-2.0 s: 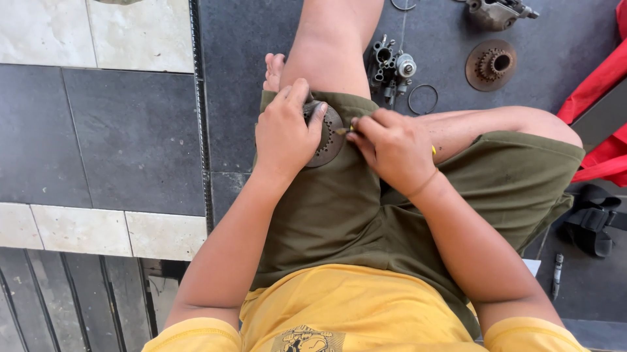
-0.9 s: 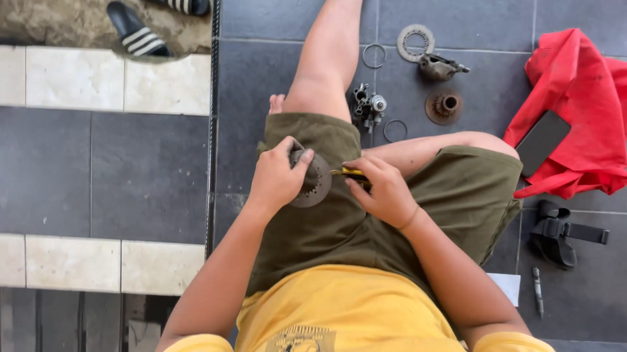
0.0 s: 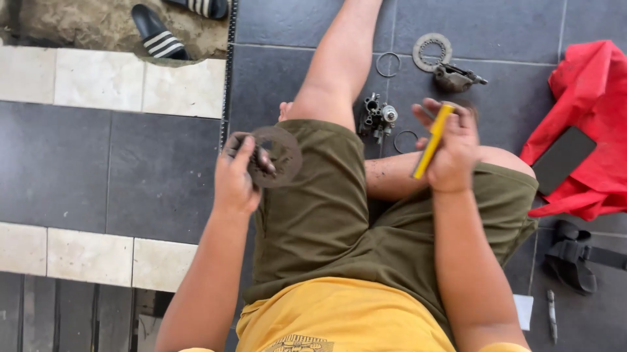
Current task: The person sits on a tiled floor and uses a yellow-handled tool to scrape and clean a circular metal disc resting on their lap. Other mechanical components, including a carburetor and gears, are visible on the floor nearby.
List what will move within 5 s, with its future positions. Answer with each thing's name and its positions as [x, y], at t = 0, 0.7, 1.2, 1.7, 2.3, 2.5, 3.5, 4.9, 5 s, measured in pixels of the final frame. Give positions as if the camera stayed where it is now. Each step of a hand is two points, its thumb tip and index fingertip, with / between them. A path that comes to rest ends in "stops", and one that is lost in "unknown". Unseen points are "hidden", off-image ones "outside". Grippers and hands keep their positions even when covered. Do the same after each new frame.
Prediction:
brown toothed metal disc: [272, 156] [383, 177] [393, 172] [395, 181] [393, 192] [394, 191] [395, 194] [404, 187] [406, 186]
yellow-handled utility knife: [432, 142] [424, 185] [445, 183] [443, 200] [446, 198] [448, 199] [439, 216] [457, 205] [456, 207]
left hand: [247, 138]/[250, 140] [391, 163]/[382, 164] [402, 159]/[393, 157] [405, 170]/[395, 164] [403, 177]/[395, 178] [404, 176]/[396, 177] [400, 180]/[392, 172] [417, 178]/[417, 165] [418, 178]/[416, 164]
right hand: [456, 114]/[450, 108] [409, 186]/[411, 178] [419, 177]/[428, 175] [415, 193]/[423, 192] [417, 193]/[426, 192] [418, 193]/[428, 194] [413, 208]/[422, 209] [434, 197]/[439, 193] [431, 199]/[436, 196]

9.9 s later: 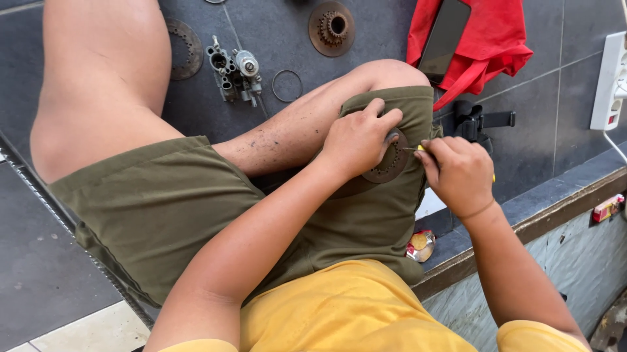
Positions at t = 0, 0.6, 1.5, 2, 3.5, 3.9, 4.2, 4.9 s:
yellow-handled utility knife: [452, 161] [451, 170] [460, 146] [458, 148] [466, 132] [464, 138] [460, 147] [460, 123]
left hand: [396, 133]/[390, 124] [397, 133]/[393, 123] [400, 133]/[396, 118] [399, 130]/[396, 117] [398, 132]/[397, 118] [397, 132]/[397, 115] [403, 131]/[400, 113] [378, 177]/[393, 120]
right hand: [421, 151]/[425, 145] [419, 162]/[423, 155] [429, 138]/[433, 131] [426, 142]/[430, 136] [426, 135]/[429, 125] [423, 136]/[429, 129] [428, 148]/[433, 141] [419, 130]/[425, 124]

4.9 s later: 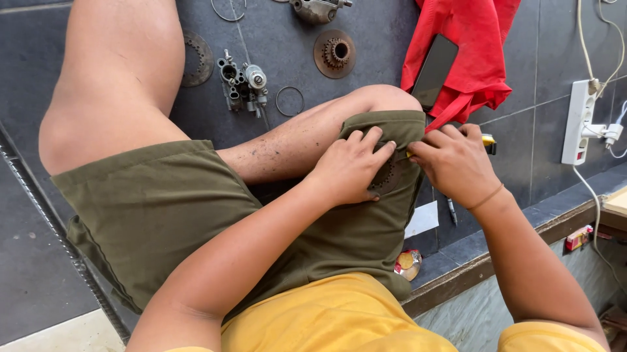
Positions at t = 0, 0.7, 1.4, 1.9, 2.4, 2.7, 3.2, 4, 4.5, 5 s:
yellow-handled utility knife: [449, 150] [447, 145] [450, 152] [451, 151] [449, 150] [452, 151] [454, 151] [456, 154] [449, 157] [447, 173]
right hand: [412, 154]/[418, 149] [417, 154]/[422, 142] [416, 161]/[428, 158] [419, 158]/[426, 155] [414, 157]/[423, 153] [418, 157]/[426, 154] [419, 156]/[424, 152] [422, 158]/[429, 154] [414, 162]/[423, 159] [413, 174]/[420, 168]

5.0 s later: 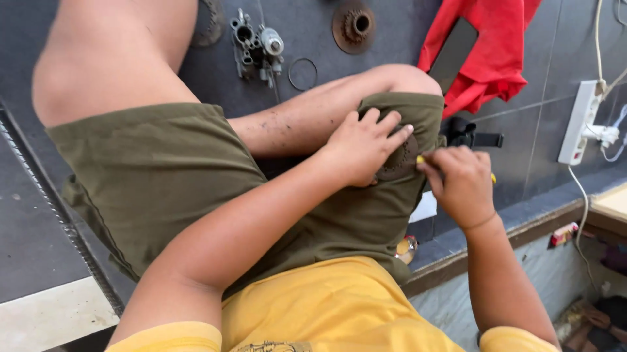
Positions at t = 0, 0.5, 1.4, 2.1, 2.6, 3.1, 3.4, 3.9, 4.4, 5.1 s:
yellow-handled utility knife: [454, 168] [451, 161] [435, 171] [440, 174] [437, 173] [444, 171] [435, 173] [435, 171] [444, 170] [453, 180]
left hand: [367, 180]/[405, 128] [381, 176]/[403, 120] [374, 175]/[405, 119] [378, 176]/[402, 121] [384, 172]/[404, 113] [382, 181]/[410, 117] [382, 178]/[413, 124] stops
right hand: [419, 166]/[427, 160] [436, 163]/[442, 153] [418, 170]/[425, 168] [420, 168]/[428, 167] [416, 170]/[427, 168] [431, 167]/[431, 161] [420, 168]/[425, 166] [416, 167]/[425, 167] [424, 160]/[434, 160] [426, 163]/[432, 162]

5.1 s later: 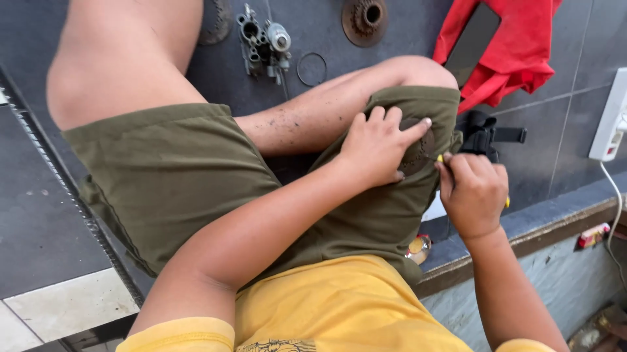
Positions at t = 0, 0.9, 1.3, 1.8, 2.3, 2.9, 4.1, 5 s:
yellow-handled utility knife: [468, 178] [476, 164] [482, 162] [487, 149] [484, 144] [481, 148] stops
right hand: [440, 161]/[446, 160] [443, 150]/[446, 141] [443, 150]/[441, 143] [449, 143]/[447, 136] [447, 141]/[445, 134] [446, 144]/[443, 139] [444, 141]/[443, 133] [441, 150]/[449, 140]

